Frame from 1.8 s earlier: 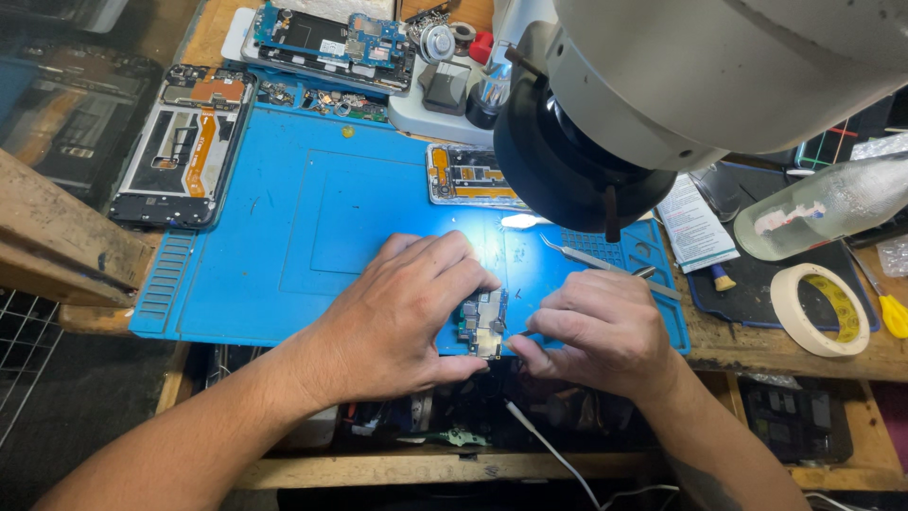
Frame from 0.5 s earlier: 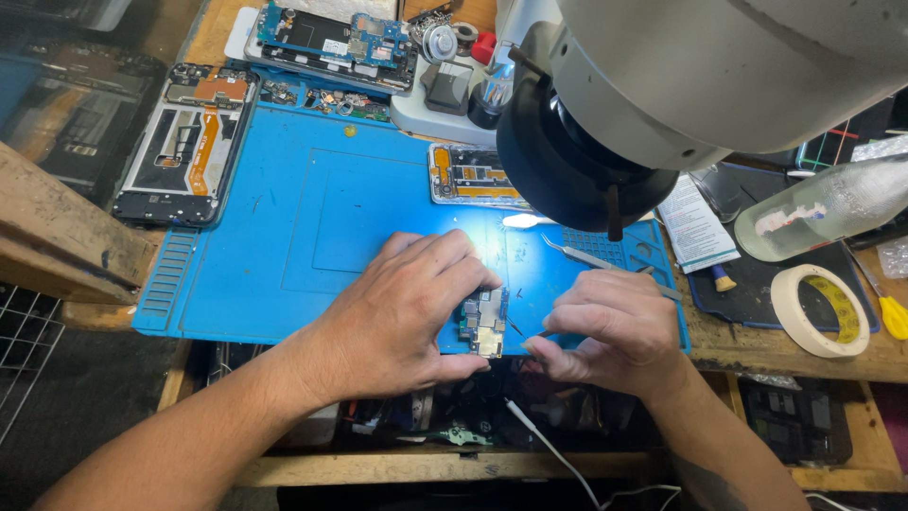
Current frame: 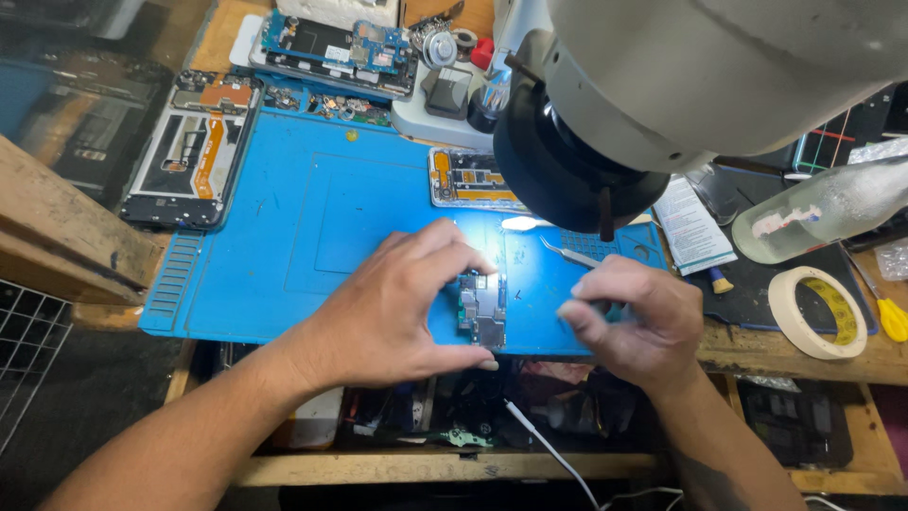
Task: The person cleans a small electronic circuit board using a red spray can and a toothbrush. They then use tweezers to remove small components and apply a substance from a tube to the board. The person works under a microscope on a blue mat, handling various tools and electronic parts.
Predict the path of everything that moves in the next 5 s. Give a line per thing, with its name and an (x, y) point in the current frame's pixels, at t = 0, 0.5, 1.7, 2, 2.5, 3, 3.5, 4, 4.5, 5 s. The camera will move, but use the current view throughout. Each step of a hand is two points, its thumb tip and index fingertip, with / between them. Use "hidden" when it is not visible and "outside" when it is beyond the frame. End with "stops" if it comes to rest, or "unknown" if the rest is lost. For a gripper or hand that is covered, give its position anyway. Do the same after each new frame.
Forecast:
small circuit board: (482, 308) (450, 247) (453, 276) (453, 272) (453, 276) (453, 276) (455, 282) stops
white toothbrush: (546, 223) (546, 223) (546, 223) (546, 223) (546, 223) (558, 229) (545, 225) (579, 295) (525, 302) (609, 269)
flat metal craft knife: hidden hidden (639, 341) (670, 324) (720, 298) (660, 276) (608, 257) stops
left hand: (484, 364)/(488, 277) (457, 286)/(451, 205) (445, 310)/(471, 219) (454, 315)/(423, 266) (427, 277)/(431, 172) (378, 208)/(401, 136) (454, 305)/(445, 264) (451, 305)/(451, 271) stops
right hand: (560, 310)/(583, 288) (545, 353)/(529, 327) (586, 328)/(592, 315) (568, 328)/(583, 298) (602, 258)/(600, 236) (569, 249)/(597, 242) (593, 237)/(601, 228) (591, 309)/(590, 292) (572, 315)/(567, 297) (611, 274)/(627, 263)

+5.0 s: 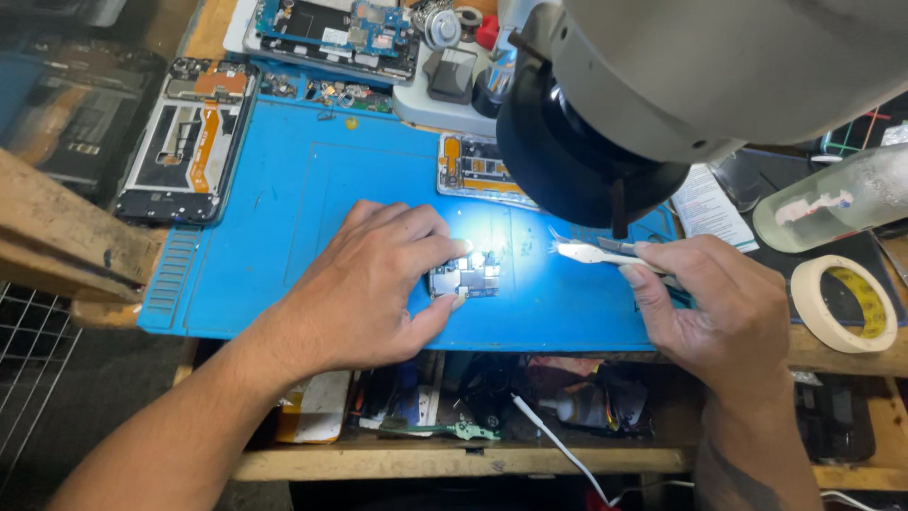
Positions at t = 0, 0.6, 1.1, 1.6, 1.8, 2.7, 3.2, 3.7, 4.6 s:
white toothbrush: (624, 260) (609, 267) (568, 278) (605, 275) (600, 277) (543, 294) (594, 277) (627, 253) (612, 261)
left hand: (454, 303)/(456, 265) (457, 307)/(462, 260) (461, 305)/(460, 264) (463, 305)/(462, 266) (463, 306)/(465, 268) (463, 306)/(467, 263) (460, 305)/(464, 266) (466, 312)/(475, 262) (462, 305)/(470, 262)
right hand: (625, 264)/(643, 252) (604, 267)/(626, 253) (557, 284)/(591, 277) (592, 275)/(625, 264) (583, 280)/(620, 267) (548, 301)/(587, 289) (562, 292)/(602, 282) (610, 249)/(644, 250) (594, 259)/(624, 252)

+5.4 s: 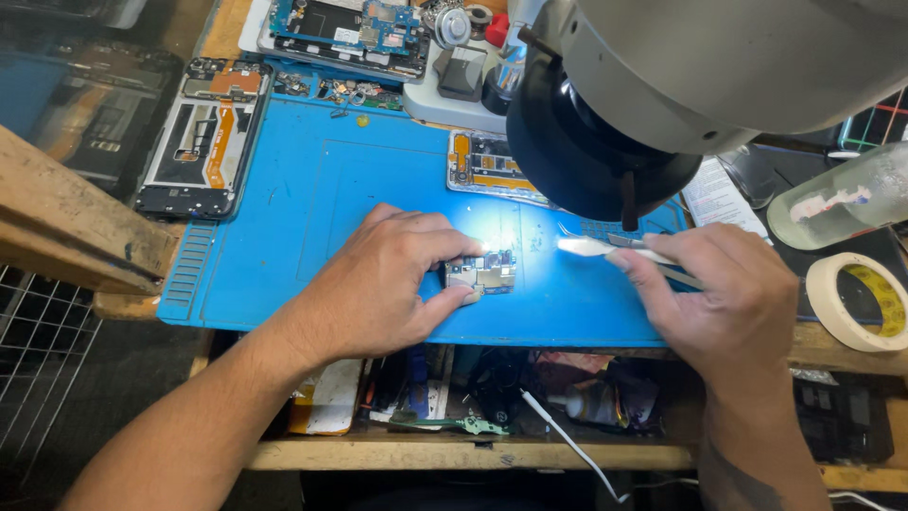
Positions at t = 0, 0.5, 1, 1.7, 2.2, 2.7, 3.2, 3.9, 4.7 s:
small circuit board: (480, 271) (477, 275) (478, 272) (482, 268) (487, 251) (530, 199) (521, 208) (531, 241) (524, 239)
white toothbrush: (627, 251) (626, 251) (618, 256) (572, 276) (606, 263) (582, 260) stops
left hand: (468, 296)/(472, 259) (468, 302)/(477, 230) (472, 300)/(478, 253) (469, 297)/(473, 259) (471, 275)/(480, 239) (532, 215)/(546, 130) (511, 238)/(525, 160) (535, 279)/(533, 181) (533, 273)/(520, 201)
right hand: (609, 260)/(644, 254) (615, 249)/(655, 248) (608, 257)/(649, 254) (577, 278)/(608, 274) (599, 264)/(618, 255) (565, 219)/(560, 195) (544, 217)/(539, 194) (545, 249)/(542, 238) (552, 242)/(548, 251)

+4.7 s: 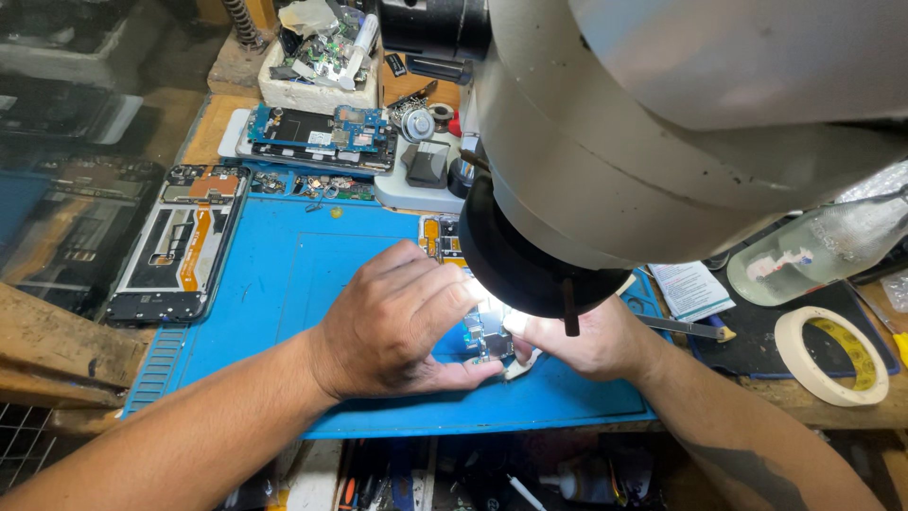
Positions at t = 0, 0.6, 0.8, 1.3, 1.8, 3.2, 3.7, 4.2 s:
left hand: (497, 366)/(476, 300) (496, 374)/(474, 302) (497, 375)/(470, 306) (505, 397)/(467, 308) (499, 374)/(471, 301) (488, 375)/(475, 305) (487, 360)/(470, 306) (487, 353)/(470, 302)
right hand: (518, 326)/(516, 334) (514, 324)/(508, 326) (506, 322)/(504, 329) (502, 320)/(490, 322) (510, 322)/(496, 312) (512, 324)/(509, 333) (513, 321)/(508, 328) (511, 318)/(504, 322)

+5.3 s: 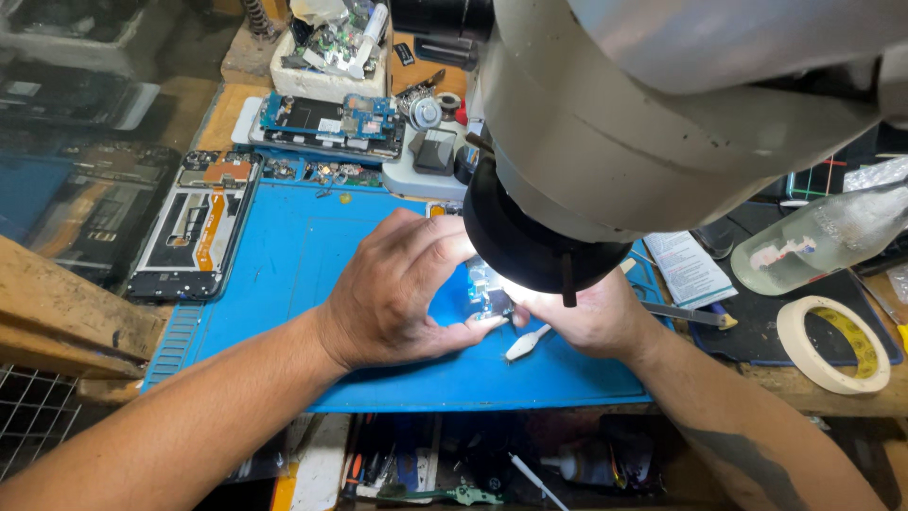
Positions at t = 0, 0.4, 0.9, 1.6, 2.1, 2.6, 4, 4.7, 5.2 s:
small circuit board: (487, 291) (482, 277) (467, 263) (474, 267) (475, 262) (454, 243) (485, 291) stops
left hand: (492, 317)/(483, 238) (489, 313)/(483, 229) (476, 299)/(465, 232) (479, 299)/(461, 232) (480, 297)/(470, 219) (465, 270)/(495, 197) (472, 319)/(476, 283) stops
right hand: (516, 294)/(512, 287) (512, 289)/(508, 256) (482, 289)/(478, 256) (487, 292)/(487, 251) (529, 281)/(522, 272) (538, 290)/(527, 280) (498, 329)/(511, 245) stops

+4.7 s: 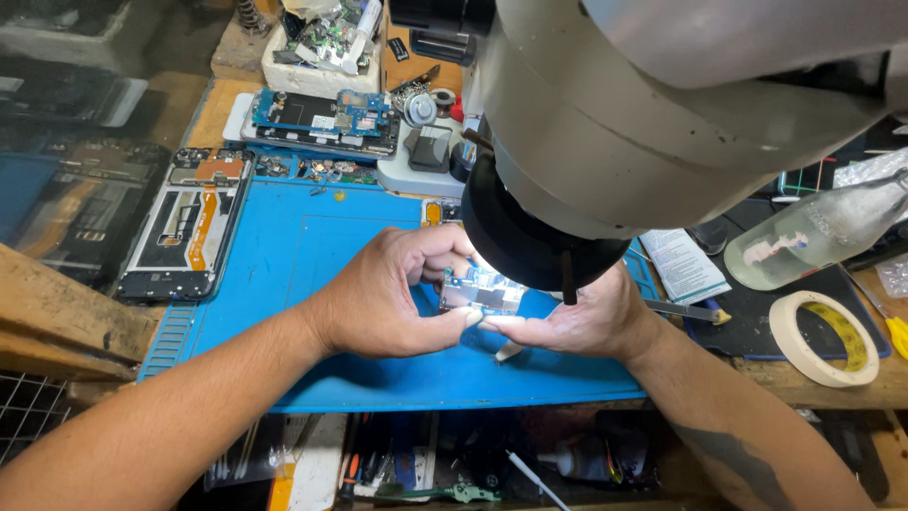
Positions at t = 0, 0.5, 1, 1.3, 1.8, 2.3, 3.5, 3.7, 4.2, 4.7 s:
small circuit board: (482, 291) (480, 291) (485, 296) (471, 304) (464, 322) (465, 330) (471, 333) (472, 333) (479, 339) (479, 305)
white toothbrush: (511, 349) (511, 349) (511, 349) (559, 300) (561, 318) (541, 359) (558, 295) (566, 305) (536, 335) (618, 266)
left hand: (470, 317)/(478, 281) (469, 323)/(482, 282) (472, 327)/(486, 286) (444, 326)/(467, 291) (454, 335)/(468, 292) (465, 365)/(472, 316) (467, 369)/(483, 312) (469, 368)/(484, 290) (476, 367)/(476, 321) (460, 325)/(466, 286)
right hand: (495, 328)/(505, 248) (493, 331)/(508, 244) (491, 335)/(519, 232) (546, 333)/(551, 274) (571, 331)/(559, 305) (581, 361)/(540, 342) (591, 329)/(558, 305) (592, 330)/(571, 303) (584, 328)/(547, 310) (630, 285)/(634, 270)

